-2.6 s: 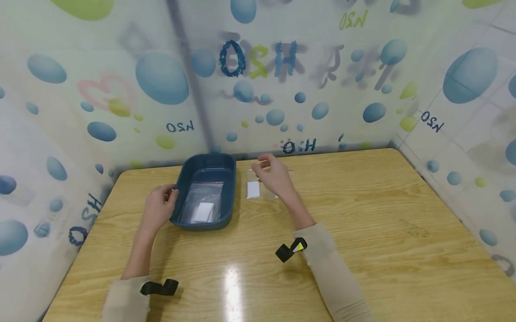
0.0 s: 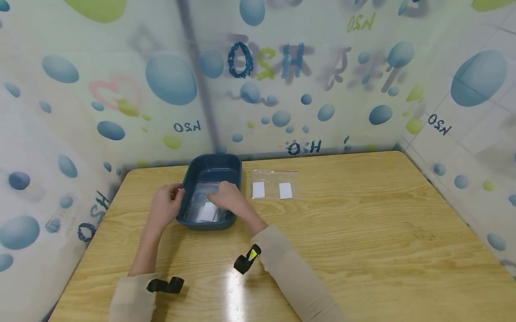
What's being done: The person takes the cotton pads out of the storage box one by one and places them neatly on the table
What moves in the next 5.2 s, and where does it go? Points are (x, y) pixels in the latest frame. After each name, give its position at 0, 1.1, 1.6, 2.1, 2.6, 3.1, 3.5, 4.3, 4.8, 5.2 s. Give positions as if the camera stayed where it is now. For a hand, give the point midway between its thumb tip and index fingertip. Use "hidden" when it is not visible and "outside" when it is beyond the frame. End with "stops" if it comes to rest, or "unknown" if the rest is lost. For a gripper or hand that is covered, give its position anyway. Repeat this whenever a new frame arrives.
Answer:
clear zip bag with white cotton pad: (206, 204) (206, 201) (204, 202) (202, 201) (204, 197) (211, 193) (218, 191) (237, 181) (261, 167) (273, 166)
right hand: (211, 198) (209, 193) (206, 188) (204, 187) (207, 182) (215, 178) (222, 175) (244, 165) (271, 150) (282, 149)

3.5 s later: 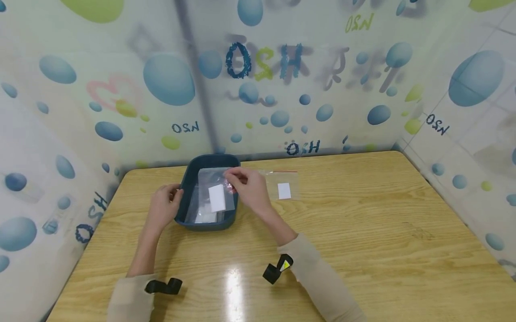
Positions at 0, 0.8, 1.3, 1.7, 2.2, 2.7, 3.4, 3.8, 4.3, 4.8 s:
clear zip bag with white cotton pad: (216, 191) (235, 181) (260, 168) (272, 166) (287, 163) (300, 164) (312, 171) (315, 178) (318, 183) (318, 185)
right hand: (220, 176) (243, 165) (269, 150) (280, 149) (295, 147) (307, 147) (319, 156) (320, 163) (325, 170) (328, 174)

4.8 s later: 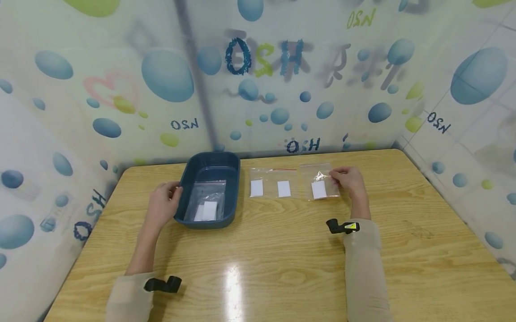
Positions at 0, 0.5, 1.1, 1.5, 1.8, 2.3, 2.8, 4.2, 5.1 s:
right hand: (328, 172) (325, 175) (326, 176) (327, 172) (321, 165) (310, 158) (299, 155) (254, 164) (223, 178)

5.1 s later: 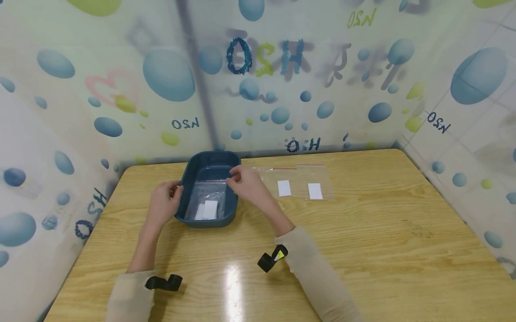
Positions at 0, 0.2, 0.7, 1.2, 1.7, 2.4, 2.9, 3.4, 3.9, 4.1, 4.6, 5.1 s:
clear zip bag with white cotton pad: (209, 201) (209, 201) (209, 201) (209, 201) (209, 201) (209, 201) (205, 201) (205, 201) (204, 197) (204, 197) (205, 195) (207, 190)
right hand: (224, 177) (220, 178) (216, 181) (213, 194) (210, 197) (212, 196) (217, 188) (212, 197) (206, 187) (204, 188) (204, 184) (206, 181)

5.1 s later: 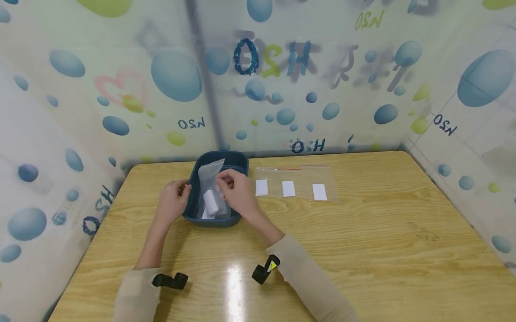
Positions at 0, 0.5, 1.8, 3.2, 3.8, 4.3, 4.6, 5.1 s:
clear zip bag with white cotton pad: (212, 190) (218, 188) (255, 171) (304, 158) (325, 157) (339, 164) (345, 167) (349, 176)
right hand: (212, 180) (220, 179) (256, 160) (306, 140) (329, 141) (342, 147) (347, 151) (351, 159)

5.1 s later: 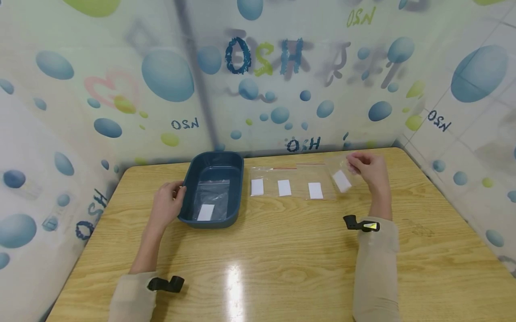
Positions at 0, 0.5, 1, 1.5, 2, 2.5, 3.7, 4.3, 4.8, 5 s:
clear zip bag with white cotton pad: (343, 174) (347, 179) (350, 182) (348, 181) (347, 180) (344, 184) stops
right hand: (345, 157) (351, 163) (357, 170) (358, 173) (357, 173) (359, 173) (350, 157) (331, 150) (315, 148) (310, 147)

